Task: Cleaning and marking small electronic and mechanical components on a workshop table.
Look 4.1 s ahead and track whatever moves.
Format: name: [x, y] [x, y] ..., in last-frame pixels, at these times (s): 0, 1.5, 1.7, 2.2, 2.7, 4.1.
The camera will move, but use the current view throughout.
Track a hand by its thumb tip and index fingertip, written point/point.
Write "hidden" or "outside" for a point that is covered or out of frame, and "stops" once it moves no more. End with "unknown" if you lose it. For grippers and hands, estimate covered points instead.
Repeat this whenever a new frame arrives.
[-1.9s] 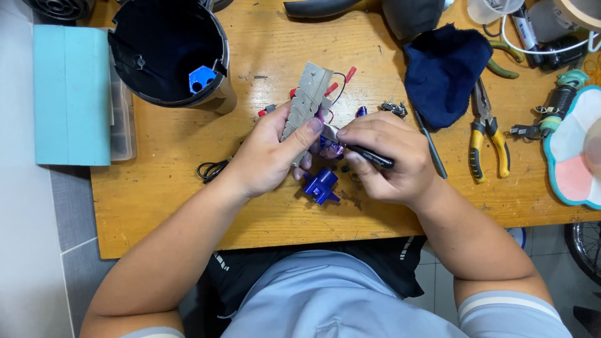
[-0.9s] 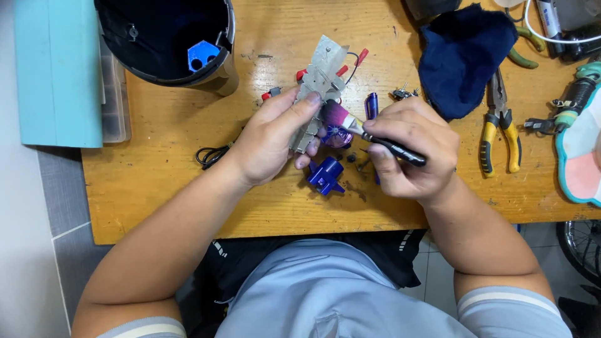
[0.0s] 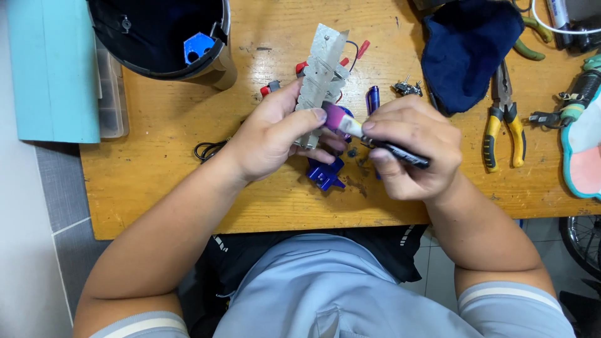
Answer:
gray notched mica heating-element frame: [320, 84] [308, 69] [307, 69] [311, 72] [311, 73] [315, 79]
black-handled brush with purple bristles: [376, 138] [357, 145] [372, 137] [380, 133] [363, 145] [377, 132]
left hand: [324, 116]/[337, 100] [315, 98]/[325, 81] [316, 98]/[327, 84] [319, 102]/[330, 86] [318, 98]/[329, 81] [323, 109]/[332, 88]
right hand: [368, 152]/[358, 134] [358, 150]/[347, 137] [368, 148]/[358, 133] [374, 140]/[367, 126] [367, 152]/[357, 137] [378, 136]/[370, 125]

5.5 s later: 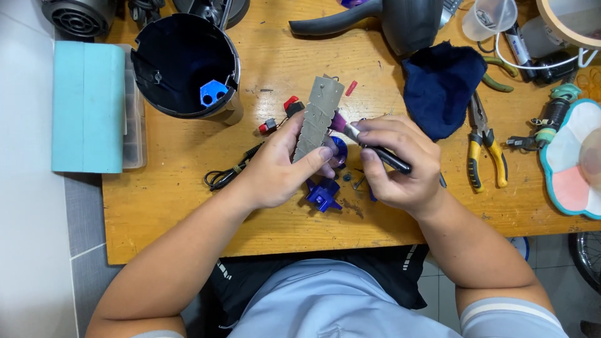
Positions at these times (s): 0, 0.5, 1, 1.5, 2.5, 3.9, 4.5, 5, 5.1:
black-handled brush with purple bristles: [370, 145] [391, 137] [395, 123] [376, 139] [383, 130] [371, 145] [368, 150] [362, 158] [369, 152]
left hand: [327, 151]/[334, 118] [328, 155]/[335, 114] [330, 156]/[331, 113] [324, 152]/[313, 117] [322, 152]/[315, 113] [324, 137]/[330, 120] [322, 137]/[322, 112] [325, 138]/[321, 105] [328, 140]/[322, 106]
right hand: [366, 146]/[362, 137] [382, 140]/[377, 129] [389, 124]/[387, 119] [383, 139]/[382, 126] [373, 141]/[371, 130] [368, 149]/[363, 140] [363, 153]/[358, 145] [357, 160]/[358, 149] [360, 154]/[358, 144]

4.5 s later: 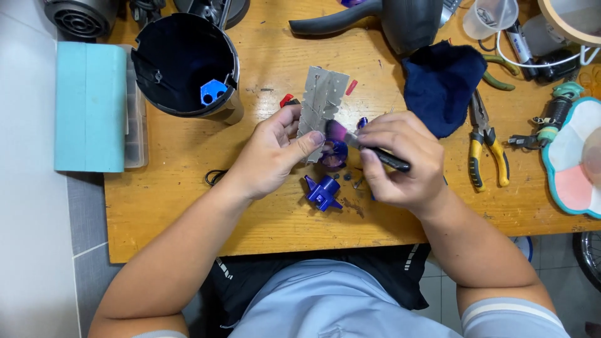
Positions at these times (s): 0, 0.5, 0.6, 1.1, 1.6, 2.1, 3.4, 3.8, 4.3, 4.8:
gray notched mica heating-element frame: [320, 111] [316, 110] [315, 110] [304, 105] [295, 98] [295, 97] [310, 101] [310, 92] [310, 98] [305, 83]
black-handled brush with purple bristles: [367, 148] [361, 156] [368, 150] [368, 134] [354, 149] [360, 153] [382, 141] [399, 129] [386, 123] [394, 127]
left hand: [321, 136]/[321, 111] [324, 136]/[320, 104] [327, 139]/[322, 105] [322, 132]/[310, 99] [312, 123]/[299, 101] [310, 120]/[299, 98] [321, 121]/[310, 99] [321, 118]/[308, 95] [328, 123]/[317, 90] [322, 108]/[309, 85]
right hand: [362, 152]/[357, 144] [357, 159]/[357, 147] [359, 153]/[358, 143] [358, 138]/[359, 128] [346, 149]/[344, 141] [350, 146]/[348, 139] [371, 145]/[366, 135] [391, 128]/[387, 120] [378, 125]/[376, 119] [382, 130]/[378, 120]

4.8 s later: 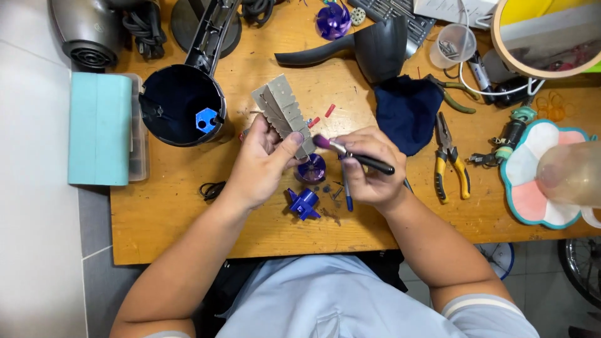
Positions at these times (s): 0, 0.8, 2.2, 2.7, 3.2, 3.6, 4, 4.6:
gray notched mica heating-element frame: [285, 115] [280, 119] [293, 129] [296, 133] [306, 141] [307, 145] stops
black-handled brush with purple bristles: [352, 156] [345, 151] [342, 154] [338, 159] [353, 149] [355, 162] [356, 160] [365, 162]
left hand: [299, 136]/[289, 115] [295, 138]/[287, 118] [306, 153]/[296, 126] [309, 157]/[300, 127] [312, 161]/[304, 131] [314, 167]/[307, 135] stops
right hand: [342, 159]/[341, 150] [335, 157]/[336, 151] [336, 155]/[331, 150] [337, 157]/[334, 152] [349, 155]/[348, 150] [352, 163]/[351, 157] [350, 168]/[354, 159] [355, 168]/[355, 158]

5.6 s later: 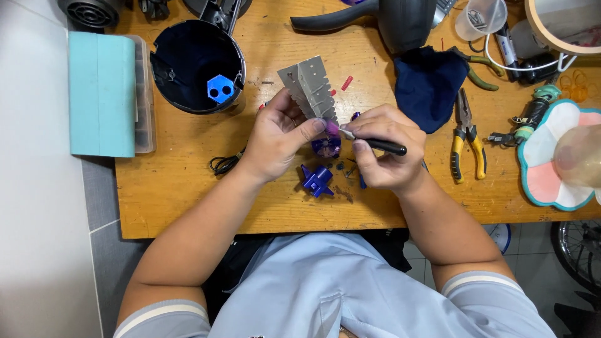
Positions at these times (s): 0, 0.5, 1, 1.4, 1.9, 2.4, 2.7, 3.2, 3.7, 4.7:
gray notched mica heating-element frame: [311, 94] [304, 88] [307, 89] [322, 101] [331, 115] [319, 105] [322, 115] [318, 112] [318, 112] [312, 99]
black-handled brush with purple bristles: [363, 140] [360, 142] [367, 141] [376, 119] [390, 116] [402, 117] [398, 109] [390, 106] [365, 124] [349, 130]
left hand: [327, 120]/[317, 97] [320, 110]/[308, 88] [322, 113]/[312, 92] [332, 128]/[325, 98] [340, 143]/[334, 110] [329, 133]/[314, 101] [331, 137]/[322, 99] [333, 139]/[324, 101] [311, 110]/[327, 110] [313, 107]/[321, 103]
right hand: [356, 136]/[357, 132] [354, 139]/[354, 131] [356, 135]/[357, 127] [369, 125]/[370, 115] [385, 116]/[390, 106] [393, 122]/[395, 108] [385, 113]/[387, 103] [382, 112]/[385, 101] [359, 123]/[362, 114] [345, 130]/[344, 122]

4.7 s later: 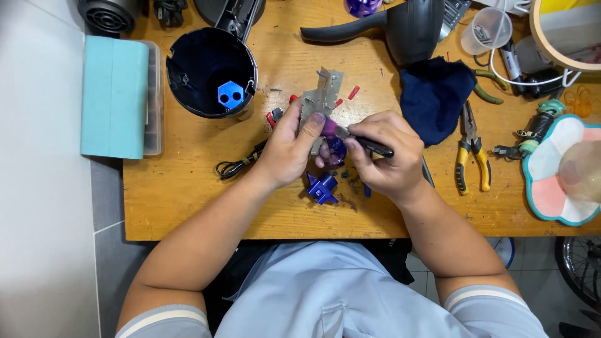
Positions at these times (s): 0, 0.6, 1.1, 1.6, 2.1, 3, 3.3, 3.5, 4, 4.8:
gray notched mica heating-element frame: [319, 108] [314, 105] [310, 102] [308, 107] [310, 109] [306, 105] [310, 108] [311, 106] [310, 105] [308, 101]
black-handled brush with purple bristles: [356, 139] [357, 142] [342, 156] [359, 166] [340, 171] [346, 168] [353, 170] [372, 157] [368, 143] [357, 144]
left hand: [321, 116]/[328, 112] [321, 119]/[324, 104] [315, 114]/[315, 96] [303, 104]/[315, 98] [301, 100]/[325, 99] [293, 97]/[322, 92] [302, 107]/[325, 95] [306, 110]/[324, 96] [317, 118]/[320, 97] [318, 119]/[314, 92]
right hand: [351, 139]/[351, 131] [351, 141]/[351, 137] [338, 154]/[336, 147] [346, 171]/[343, 160] [337, 174]/[335, 166] [340, 170]/[339, 163] [348, 169]/[347, 161] [357, 161]/[357, 153] [360, 141]/[359, 137] [352, 145]/[351, 141]

